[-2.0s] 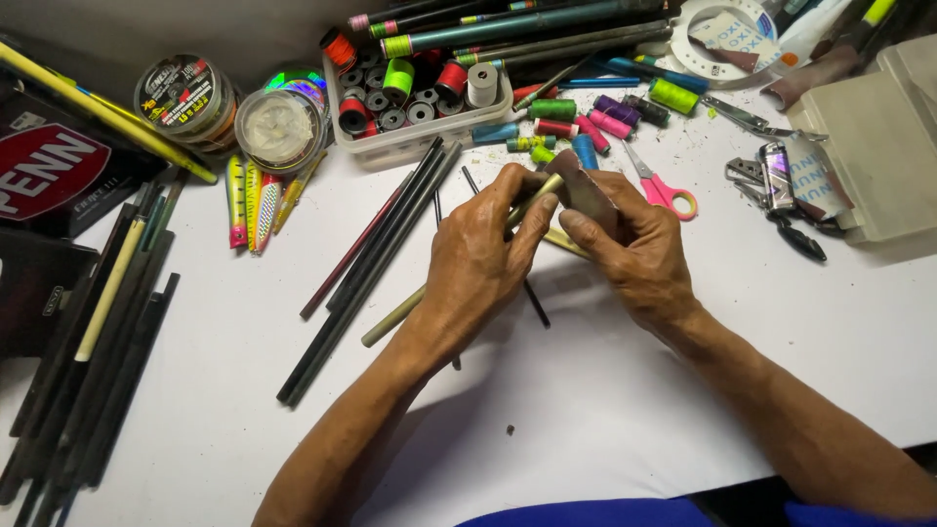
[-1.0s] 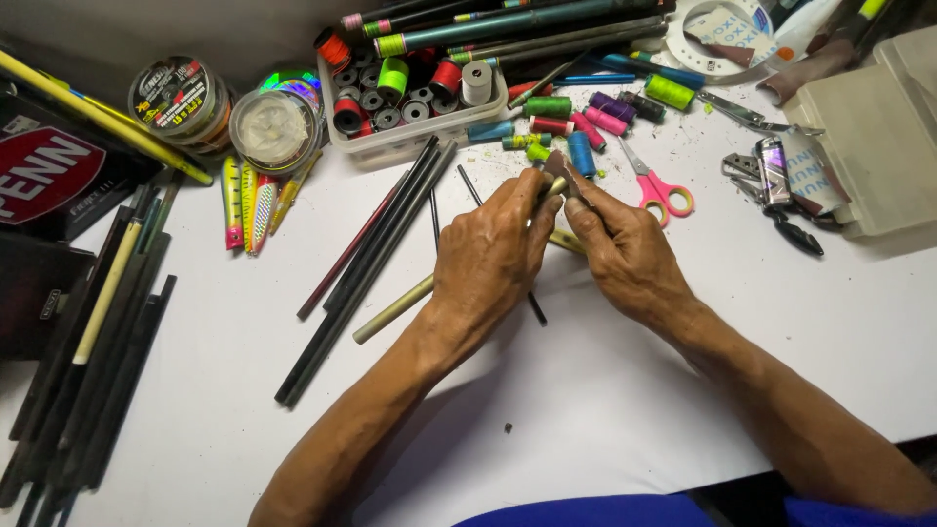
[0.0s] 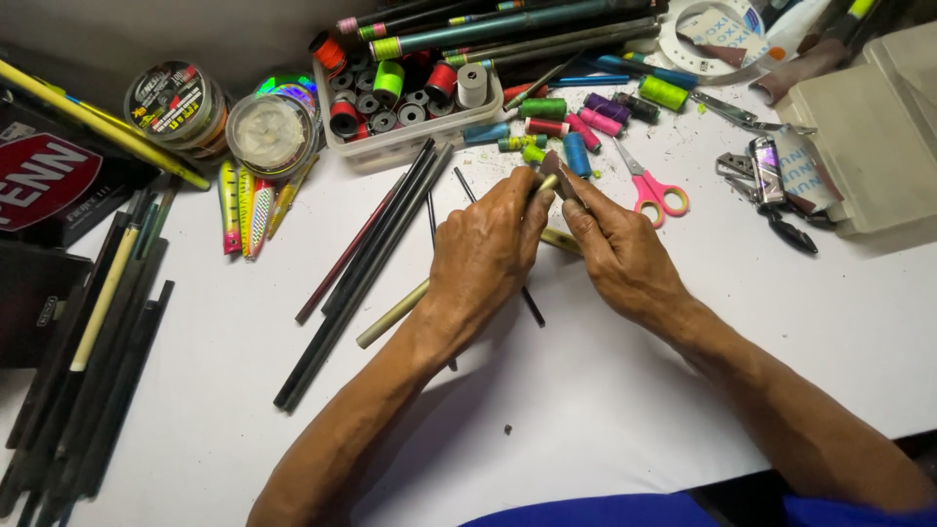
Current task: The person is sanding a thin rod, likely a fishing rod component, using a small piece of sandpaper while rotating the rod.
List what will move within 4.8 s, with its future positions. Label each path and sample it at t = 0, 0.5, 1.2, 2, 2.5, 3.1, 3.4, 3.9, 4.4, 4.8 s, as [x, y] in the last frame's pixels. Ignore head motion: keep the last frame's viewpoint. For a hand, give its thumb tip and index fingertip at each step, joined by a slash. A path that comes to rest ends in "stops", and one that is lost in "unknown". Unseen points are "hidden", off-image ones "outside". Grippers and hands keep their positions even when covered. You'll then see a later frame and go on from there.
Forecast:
pale olive rod section: [546, 184] [544, 187] [544, 183] [544, 186] [538, 182] [549, 192] [544, 191] [540, 191] [540, 191] [526, 186]
small folded brown sandpaper: [555, 170] [553, 172] [554, 169] [550, 170] [573, 163] [552, 176] [550, 175] [548, 178] [546, 175] [577, 165]
right hand: [570, 194]/[543, 153] [567, 201]/[543, 157] [563, 200]/[544, 155] [561, 198]/[542, 156] [582, 191]/[563, 146] [569, 206]/[551, 166] [567, 209]/[548, 168] [563, 212]/[543, 168] [565, 209]/[545, 167] [579, 197]/[555, 154]

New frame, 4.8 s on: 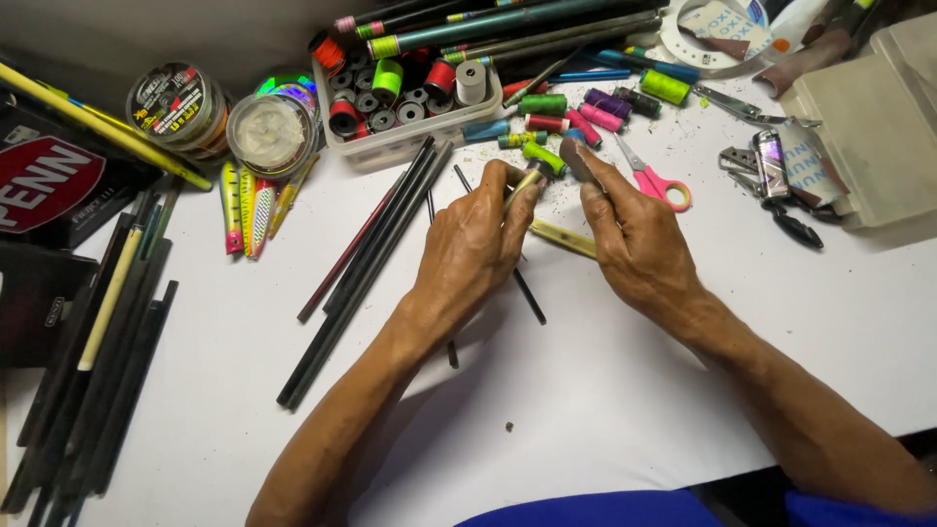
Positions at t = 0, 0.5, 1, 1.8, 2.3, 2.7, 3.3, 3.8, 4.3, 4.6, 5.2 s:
pale olive rod section: [524, 183] [554, 193] [529, 182] [538, 186] [531, 185] [541, 192] [537, 190] [521, 183] [539, 188] stops
small folded brown sandpaper: [575, 161] [551, 171] [570, 162] [546, 167] [571, 164] [551, 171] [546, 169] [566, 165] [546, 169] stops
left hand: [535, 191]/[527, 193] [556, 199]/[545, 208] [541, 191]/[533, 195] [542, 201]/[537, 202] [537, 195]/[530, 199] [546, 204]/[539, 203] [542, 200]/[533, 200] [527, 191]/[522, 191] [549, 198]/[534, 201] stops

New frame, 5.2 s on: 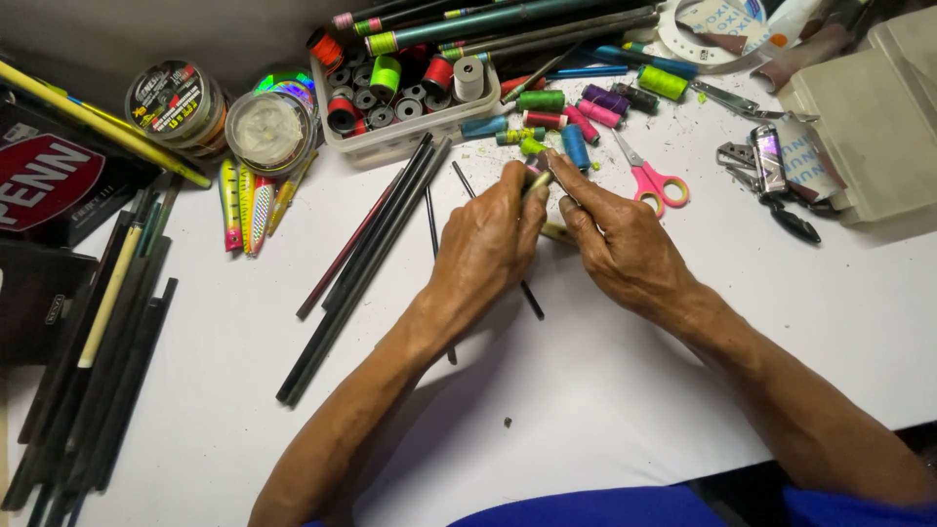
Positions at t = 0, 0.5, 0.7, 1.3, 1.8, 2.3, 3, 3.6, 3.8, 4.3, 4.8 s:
pale olive rod section: [539, 183] [534, 181] [540, 180] [527, 178] [509, 177] [527, 189] [534, 185] [539, 182] [544, 181] stops
small folded brown sandpaper: [545, 164] [562, 153] [542, 160] [572, 148] [580, 142] [598, 139] [596, 139] [550, 167] stops
left hand: [543, 192]/[537, 194] [538, 189]/[534, 203] [541, 191]/[538, 205] [529, 184]/[531, 197] [525, 185]/[525, 178] [541, 200]/[543, 196] [540, 198]/[554, 185] [542, 197]/[531, 189] [550, 192]/[539, 193] stops
right hand: [566, 200]/[542, 150] [579, 183]/[550, 133] [566, 193]/[539, 147] [593, 176]/[565, 133] [594, 176]/[568, 131] [613, 171]/[599, 121] [609, 174]/[600, 124] [569, 208]/[553, 155] [571, 199]/[548, 155] [576, 204]/[554, 162] [575, 206]/[555, 167]

